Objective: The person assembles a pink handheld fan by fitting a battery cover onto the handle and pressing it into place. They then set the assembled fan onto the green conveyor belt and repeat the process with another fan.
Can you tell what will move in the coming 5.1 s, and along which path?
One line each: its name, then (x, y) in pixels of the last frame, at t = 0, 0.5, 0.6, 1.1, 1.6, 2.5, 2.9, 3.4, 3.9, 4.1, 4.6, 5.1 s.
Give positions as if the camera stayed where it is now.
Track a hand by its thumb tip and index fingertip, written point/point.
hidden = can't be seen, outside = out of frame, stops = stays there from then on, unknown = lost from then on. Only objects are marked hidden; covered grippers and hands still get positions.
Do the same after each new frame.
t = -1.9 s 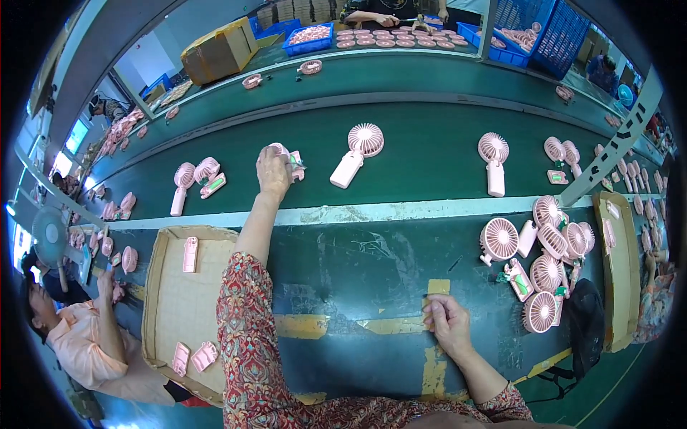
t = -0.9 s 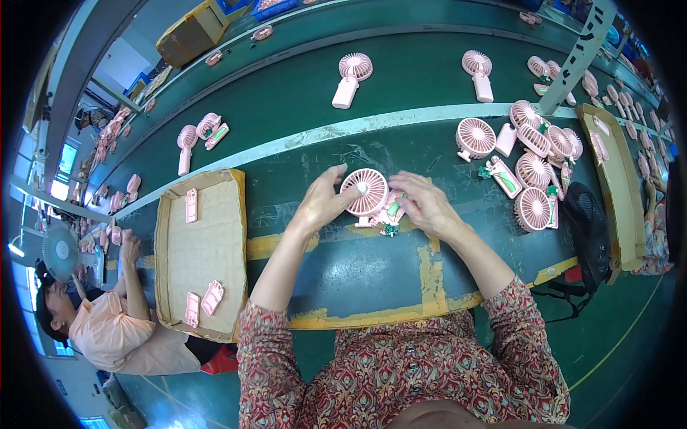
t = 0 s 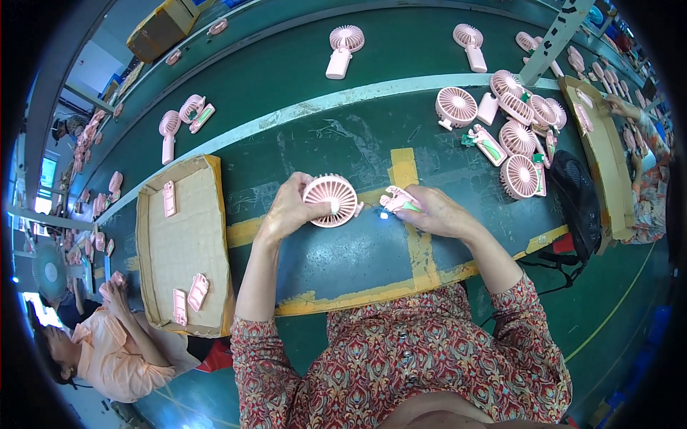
pink handheld fan: (356, 202) (369, 212) (371, 215) (375, 219) (382, 209) (383, 207) (381, 208) stops
left hand: (334, 208)/(317, 186) (347, 192)/(334, 166) (351, 193)/(338, 168) (359, 194)/(350, 174) (359, 191)/(346, 169) (375, 232)/(374, 225) (372, 234)/(372, 228) (374, 234)/(371, 229) (377, 239)/(378, 224) (380, 240)/(387, 223) (381, 239)/(389, 221) (289, 234)/(283, 208)
right hand: (402, 213)/(401, 200) (387, 224)/(379, 233) (389, 232)/(379, 235) (391, 230)/(377, 238) (392, 222)/(382, 230) (404, 207)/(384, 219) (397, 212)/(382, 220) (395, 216)/(380, 224) (388, 235)/(377, 226) (388, 234)/(377, 226) (390, 231)/(379, 226) (393, 217)/(380, 223)

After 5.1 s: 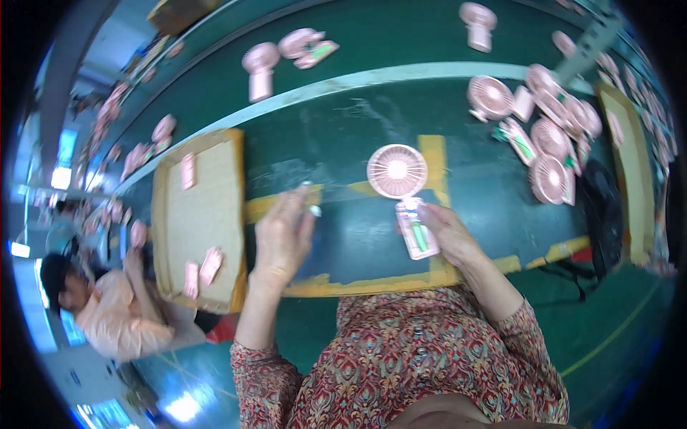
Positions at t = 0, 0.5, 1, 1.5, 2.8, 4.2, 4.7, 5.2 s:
pink handheld fan: (405, 196) (412, 199) (412, 192) (414, 195) (413, 194) (432, 193) (332, 85) (307, 36)
pink battery cover: (191, 280) (212, 258) (281, 189) (366, 218) (407, 228) (418, 229) (315, 104) (313, 50)
left hand: (311, 216)/(307, 188) (219, 272)/(205, 248) (279, 211)/(275, 193) (362, 241)/(346, 216) (405, 257)/(383, 223) (417, 248)/(413, 240) (314, 120)/(307, 106) (354, 54)/(347, 38)
right hand: (420, 208)/(407, 212) (429, 206)/(416, 210) (421, 206)/(408, 205) (418, 209)/(405, 209) (407, 242)/(393, 211) (423, 218)/(415, 200) (410, 164)/(405, 157) (405, 169)/(400, 162)

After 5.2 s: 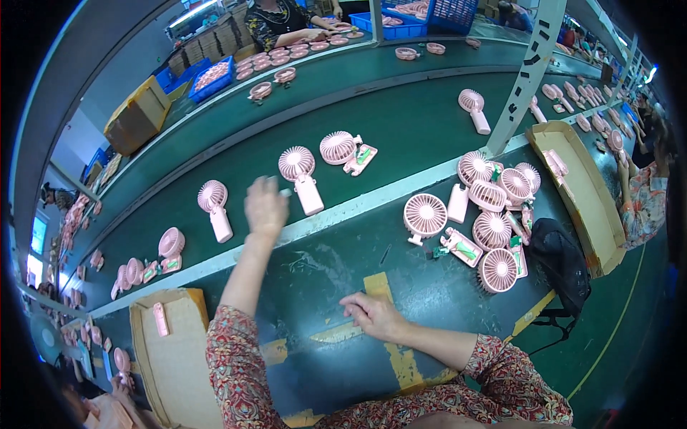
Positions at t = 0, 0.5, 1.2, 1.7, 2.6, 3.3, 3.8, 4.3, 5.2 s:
pink handheld fan: (347, 151) (350, 150) (348, 310) (358, 312) (360, 351) (342, 366) (356, 367) (360, 364) (362, 343)
left hand: (280, 197)/(271, 181) (358, 174)/(360, 169) (352, 352)/(364, 338) (359, 303)/(339, 268) (347, 380)/(326, 355) (305, 374)/(288, 342) (331, 358)/(311, 330) (340, 349)/(325, 326) (371, 366)/(361, 350)
right hand: (349, 309)/(344, 302) (345, 313)/(340, 306) (373, 332)/(363, 322) (382, 348)/(380, 339) (398, 335)/(400, 321) (396, 359)/(376, 356) (368, 380)/(365, 378) (372, 371)/(362, 377) (372, 348)/(367, 354)

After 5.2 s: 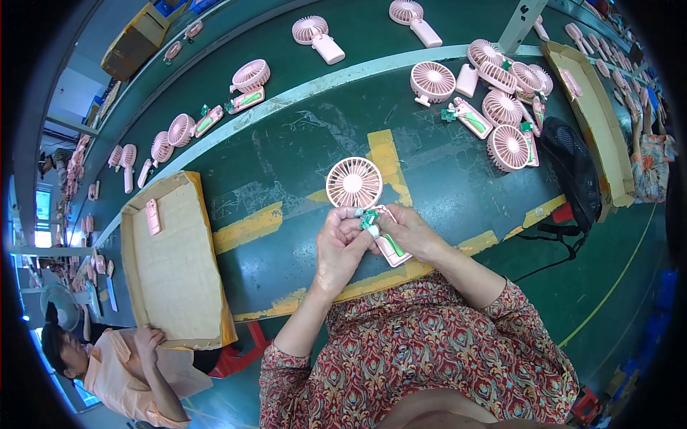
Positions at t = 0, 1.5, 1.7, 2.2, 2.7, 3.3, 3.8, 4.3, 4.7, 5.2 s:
left hand: (374, 231)/(364, 212) (360, 234)/(358, 229) (361, 236)/(360, 229) (365, 243)/(376, 222) (368, 244)/(377, 226) (368, 241)/(376, 226) (364, 236)/(373, 221) (373, 229)/(375, 220) (374, 234)/(378, 224) (244, 213)/(243, 194)
right hand: (376, 214)/(371, 224) (382, 213)/(369, 224) (382, 216)/(371, 227) (379, 230)/(367, 227) (380, 234)/(367, 224) (378, 234)/(365, 222) (376, 232)/(364, 226) (377, 233)/(364, 224) (379, 235)/(366, 222) (382, 229)/(369, 221)

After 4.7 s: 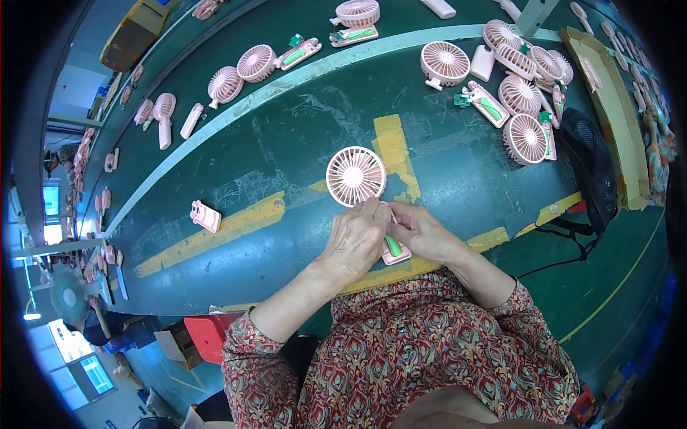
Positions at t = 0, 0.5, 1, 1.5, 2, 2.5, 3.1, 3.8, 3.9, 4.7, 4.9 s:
pink handheld fan: (367, 198) (373, 193) (370, 200) (374, 195) (379, 187) (378, 188) (385, 175) (377, 183) (378, 183) (372, 188) (372, 189)
pink battery cover: (205, 216) (205, 216) (219, 207) (265, 188) (318, 205) (328, 202) (304, 207) (332, 225) (353, 224) (377, 222) (375, 223)
left hand: (377, 225)/(382, 216) (246, 204)/(243, 185) (216, 203)/(202, 202) (252, 174)/(247, 170) (296, 221)/(303, 196) (317, 221)/(316, 191) (334, 237)/(333, 224) (340, 242)/(315, 229) (361, 243)/(333, 220) (385, 243)/(355, 214) (387, 244)/(357, 215)
right hand: (383, 226)/(371, 212) (386, 220)/(374, 211) (382, 215)/(370, 213) (381, 204)/(370, 209) (384, 201)/(372, 205) (383, 201)/(370, 204) (394, 190)/(382, 191) (392, 209)/(376, 195) (392, 213)/(376, 195) (386, 222)/(368, 197) (382, 219)/(368, 197)

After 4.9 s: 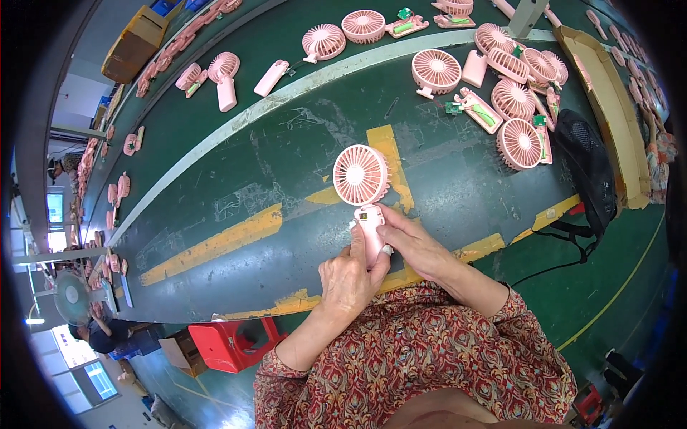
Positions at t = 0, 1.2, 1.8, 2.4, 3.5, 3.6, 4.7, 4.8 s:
pink handheld fan: (365, 202) (364, 210) (340, 198) (186, 113) (198, 83) stops
pink handheld fan: (192, 78) (192, 78) (192, 78) (192, 78) (270, 82) (274, 103) (294, 188) (296, 186)
pink battery cover: (369, 235) (365, 245) (354, 234) (186, 130) (207, 99) stops
left hand: (382, 255)/(353, 227) (385, 254)/(378, 244) (380, 245)/(383, 239) (207, 135)/(195, 127) (263, 89)/(273, 89) (281, 119)/(291, 117) (290, 167)/(264, 156) (291, 165)/(266, 153)
right hand: (377, 231)/(364, 209) (381, 225)/(371, 210) (366, 213)/(358, 202) (384, 144)/(384, 120) (386, 143)/(385, 121) (385, 141)/(384, 120) (385, 135)/(385, 120) (384, 135)/(385, 122)

